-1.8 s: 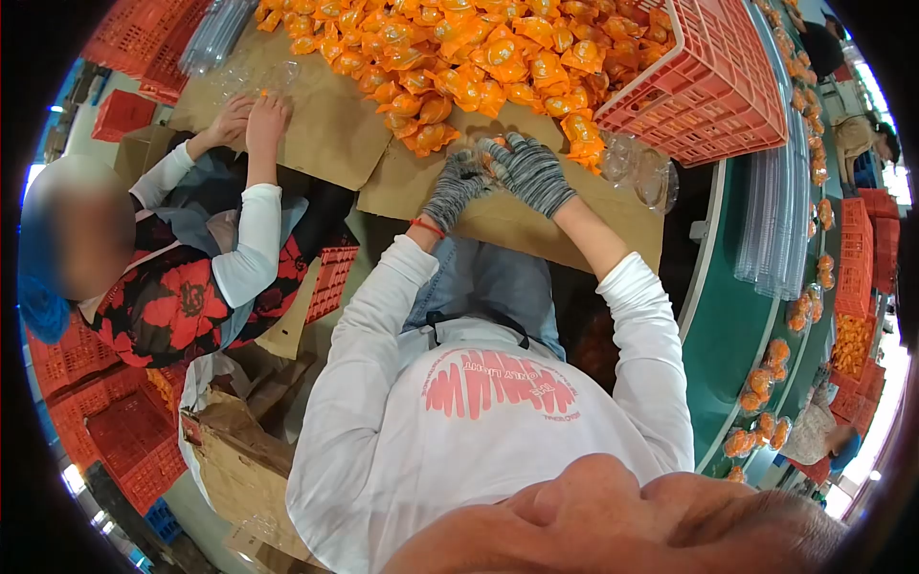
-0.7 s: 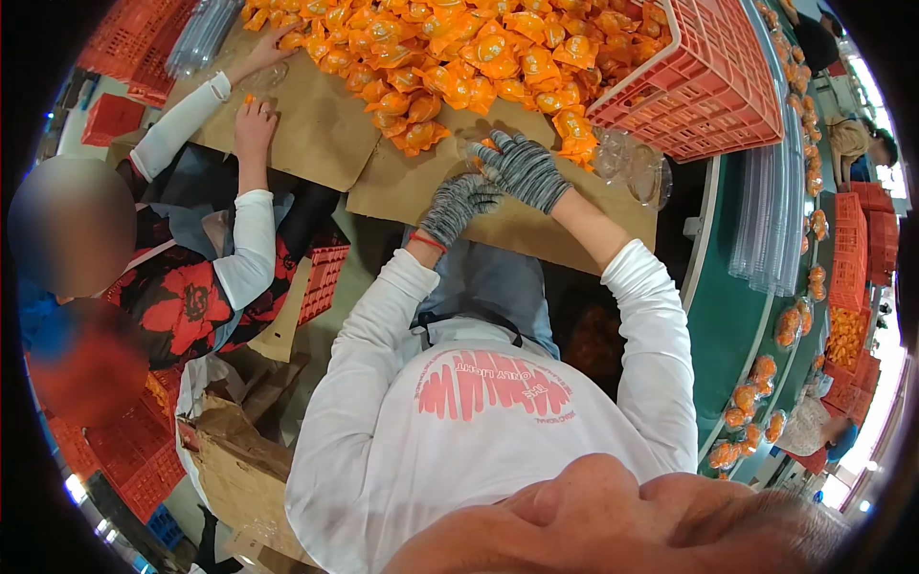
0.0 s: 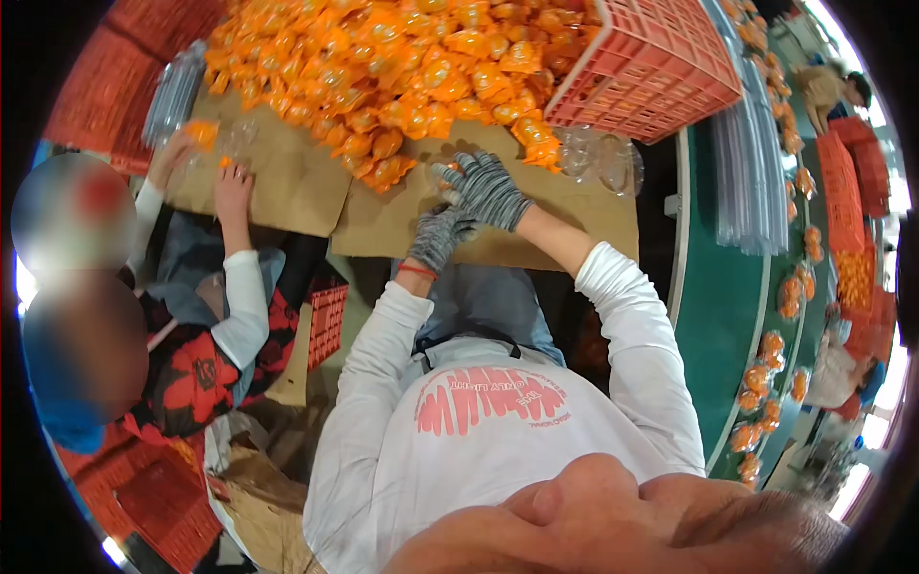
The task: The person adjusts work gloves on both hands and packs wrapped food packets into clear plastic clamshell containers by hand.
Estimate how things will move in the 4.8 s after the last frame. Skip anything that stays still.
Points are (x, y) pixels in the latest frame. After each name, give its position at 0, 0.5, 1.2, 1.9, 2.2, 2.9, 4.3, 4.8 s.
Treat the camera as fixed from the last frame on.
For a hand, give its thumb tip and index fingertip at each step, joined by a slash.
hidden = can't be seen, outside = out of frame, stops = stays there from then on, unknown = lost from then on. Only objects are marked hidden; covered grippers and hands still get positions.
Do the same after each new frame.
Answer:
clear clamshell with orange packets: (452, 181) (509, 195) hidden hidden hidden hidden hidden hidden
clear plastic clamshell: (597, 158) (597, 158) (595, 156) (560, 196) (541, 207) (570, 199) (573, 211) (554, 208)
clear plastic clamshell: (603, 161) (603, 161) (600, 157) (565, 197) (548, 206) (584, 196) (592, 210) (570, 194)
left hand: (463, 206)/(466, 203) (465, 216)/(477, 221) (458, 228)/(470, 229) (538, 211)/(526, 180) (533, 225)/(524, 190) (559, 241)/(564, 221) (598, 261)/(607, 243) (583, 257)/(589, 234)
right hand: (448, 197)/(439, 173) (502, 219)/(494, 182) (628, 191)/(628, 175) (561, 220)/(559, 211) (547, 229)/(544, 222) (594, 240)/(605, 230) (583, 242)/(584, 229) (585, 247)/(588, 234)

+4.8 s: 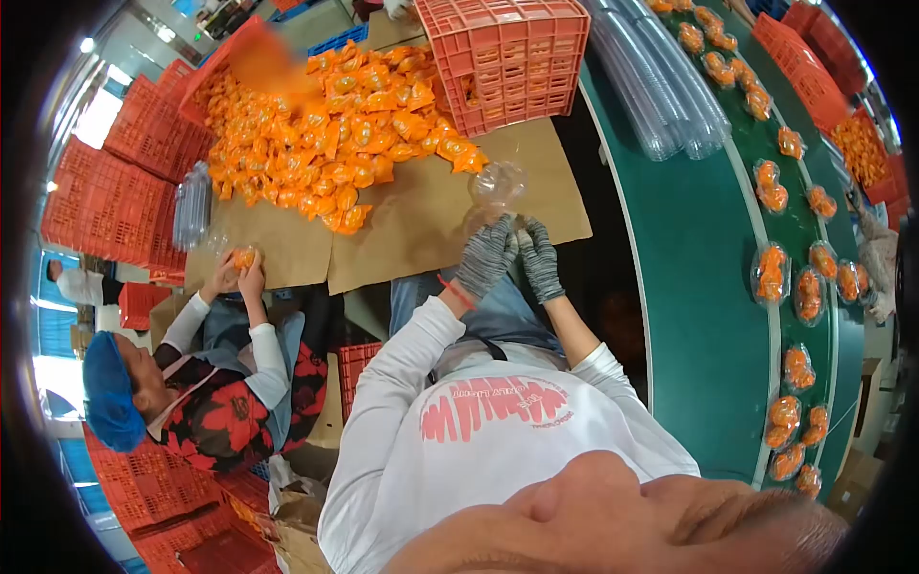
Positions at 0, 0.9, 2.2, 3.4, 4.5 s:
clear plastic clamshell: (491, 210) (391, 191) (389, 215) stops
clear plastic clamshell: (497, 192) (524, 189) (513, 164) stops
orange wrapped food packet: hidden hidden hidden (334, 212) (380, 202)
orange wrapped food packet: hidden hidden hidden (376, 172) (423, 195)
left hand: (513, 242)/(509, 219) (414, 220)/(401, 200) (352, 212)/(329, 196) (322, 216)/(330, 198) (393, 201)/(375, 187)
right hand: (521, 234)/(525, 222) (549, 194)/(552, 178) (373, 183)/(370, 161) (371, 181)/(380, 163) (416, 210)/(428, 188)

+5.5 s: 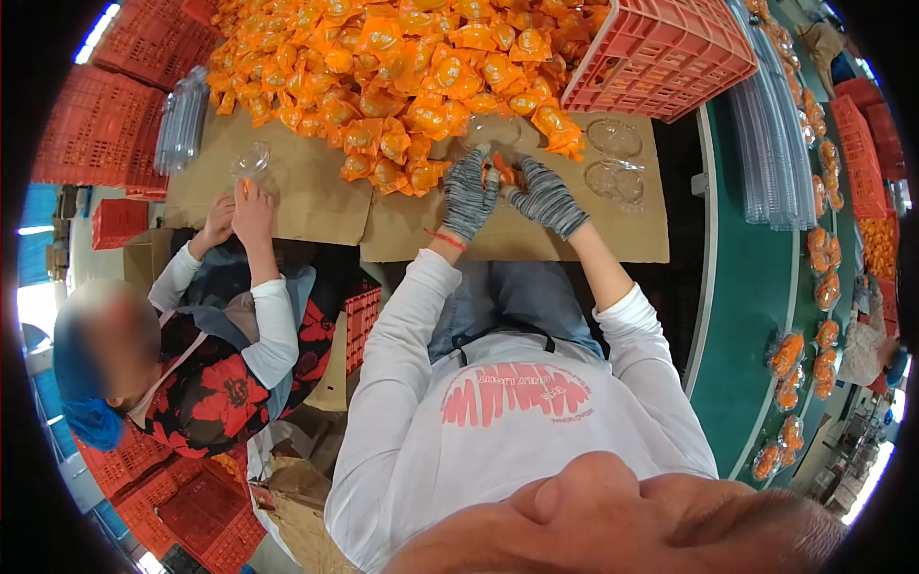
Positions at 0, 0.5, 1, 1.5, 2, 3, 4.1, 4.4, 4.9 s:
clear plastic clamshell: (495, 149) (498, 154) (495, 155) (488, 168) (475, 173) (477, 170) (468, 187) (470, 191) (479, 180)
orange wrapped food packet: (487, 171) (490, 178) (487, 174) (482, 169) (473, 175) (470, 164) (463, 185) (465, 182) (470, 178)
orange wrapped food packet: (504, 169) (502, 175) (502, 178) (500, 180) (484, 185) (484, 176) hidden hidden hidden
left hand: (495, 174)/(482, 150) (516, 191)/(482, 152) (514, 193)/(475, 151) (515, 193)/(468, 154) (511, 193)/(462, 154) (485, 190)/(465, 167) (479, 198)/(484, 198) (485, 205)/(488, 203) (491, 205)/(497, 206)
right hand: (510, 186)/(516, 159) (506, 190)/(514, 174) (526, 129)/(524, 113) (518, 178)/(504, 153) (470, 163)/(463, 143) (480, 163)/(469, 145) (477, 192)/(459, 173) (474, 199)/(457, 180) (471, 197)/(467, 160)

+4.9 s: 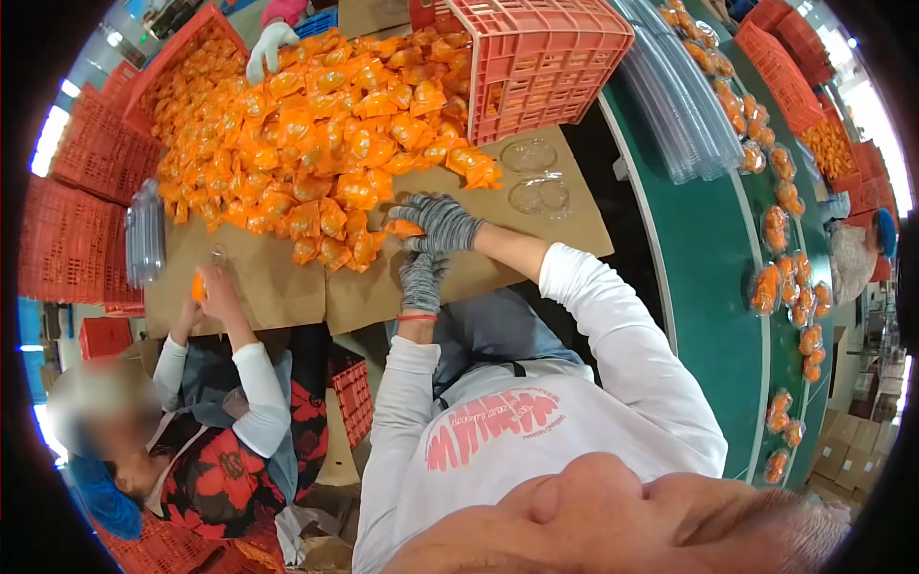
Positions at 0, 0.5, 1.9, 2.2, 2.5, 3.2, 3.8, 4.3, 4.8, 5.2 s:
clear plastic clamshell: (411, 227) (579, 226) hidden hidden hidden hidden hidden hidden hidden hidden
orange wrapped food packet: (402, 227) (579, 247) hidden hidden hidden hidden hidden hidden hidden hidden
orange wrapped food packet: hidden hidden (523, 146) (534, 195) (545, 207) (501, 209) (468, 245) (465, 241) (469, 248) (468, 252)
orange wrapped food packet: hidden hidden (477, 168) (481, 161) (503, 147) (386, 210) (448, 212) (449, 208) (455, 214) (454, 216)
left hand: (429, 247)/(435, 247) (433, 261)/(448, 262) (441, 268)/(432, 239) (487, 177)/(482, 156) (508, 155)/(507, 142) (370, 220)/(394, 215) (436, 232)/(437, 213) (442, 233)/(432, 220) (444, 232)/(438, 216) (431, 227)/(434, 227)
right hand: (406, 242)/(394, 211) (605, 206)/(581, 195) (516, 142)/(525, 127) (535, 188)/(538, 175) (548, 200)/(550, 188) (509, 206)/(508, 191) (466, 216)/(446, 209) (460, 219)/(450, 202) (465, 231)/(455, 211) (466, 230)/(451, 205)

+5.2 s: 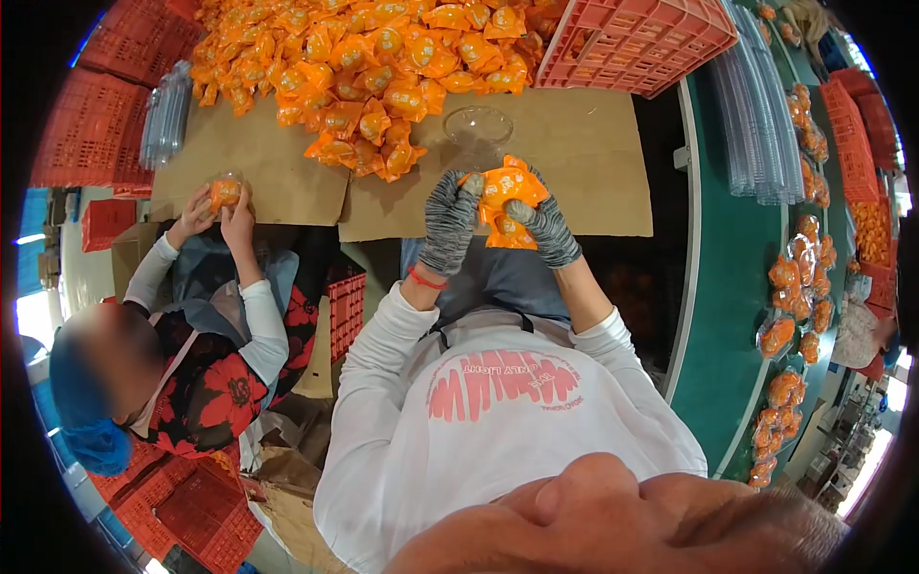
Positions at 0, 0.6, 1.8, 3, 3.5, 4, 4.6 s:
orange wrapped food packet: (510, 227) (519, 268) (538, 187) hidden hidden hidden hidden
orange wrapped food packet: (507, 184) (485, 254) (445, 175) (384, 269) (421, 233) (450, 208) (476, 179)
orange wrapped food packet: hidden hidden hidden (401, 164) (431, 191) (535, 181) (498, 172)
left hand: (478, 186)/(480, 185) (482, 251)/(492, 218) (448, 166)/(442, 156) (381, 255)/(376, 249) (421, 204)/(429, 188) (457, 191)/(456, 177) (483, 172)/(479, 166)
right hand: (516, 207)/(507, 165) (502, 261)/(484, 236) (542, 185)/(553, 160) (404, 145)/(418, 142) (461, 204)/(464, 199) (528, 185)/(540, 160) (492, 184)/(502, 156)

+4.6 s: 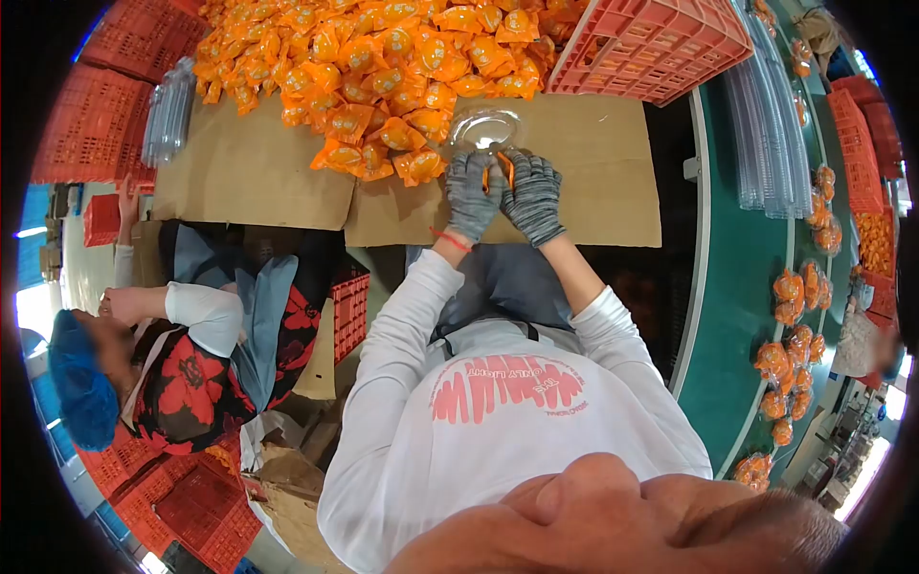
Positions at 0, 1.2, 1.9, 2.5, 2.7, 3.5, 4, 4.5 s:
clear plastic clamshell: (485, 149) (486, 155) (496, 135) (504, 145) (499, 149) stops
orange wrapped food packet: (485, 177) (493, 181) (500, 161) (495, 139) (494, 139) (484, 148) (483, 144) (486, 140)
orange wrapped food packet: (507, 171) (506, 178) (514, 160) (510, 151) (502, 158) hidden hidden hidden
left hand: (493, 170)/(489, 164) (520, 209)/(492, 158) (519, 180)/(491, 141) (513, 170)/(480, 130) (513, 172)/(478, 134) (491, 167)/(501, 167) (495, 161)/(500, 162) (512, 162)/(516, 162)
right hand: (501, 182)/(512, 155) (503, 205)/(525, 157) (523, 119)/(524, 106) (518, 164)/(516, 133) (503, 142)/(497, 120) (497, 155)/(486, 136) (494, 150)/(483, 131) (494, 142)/(486, 120)

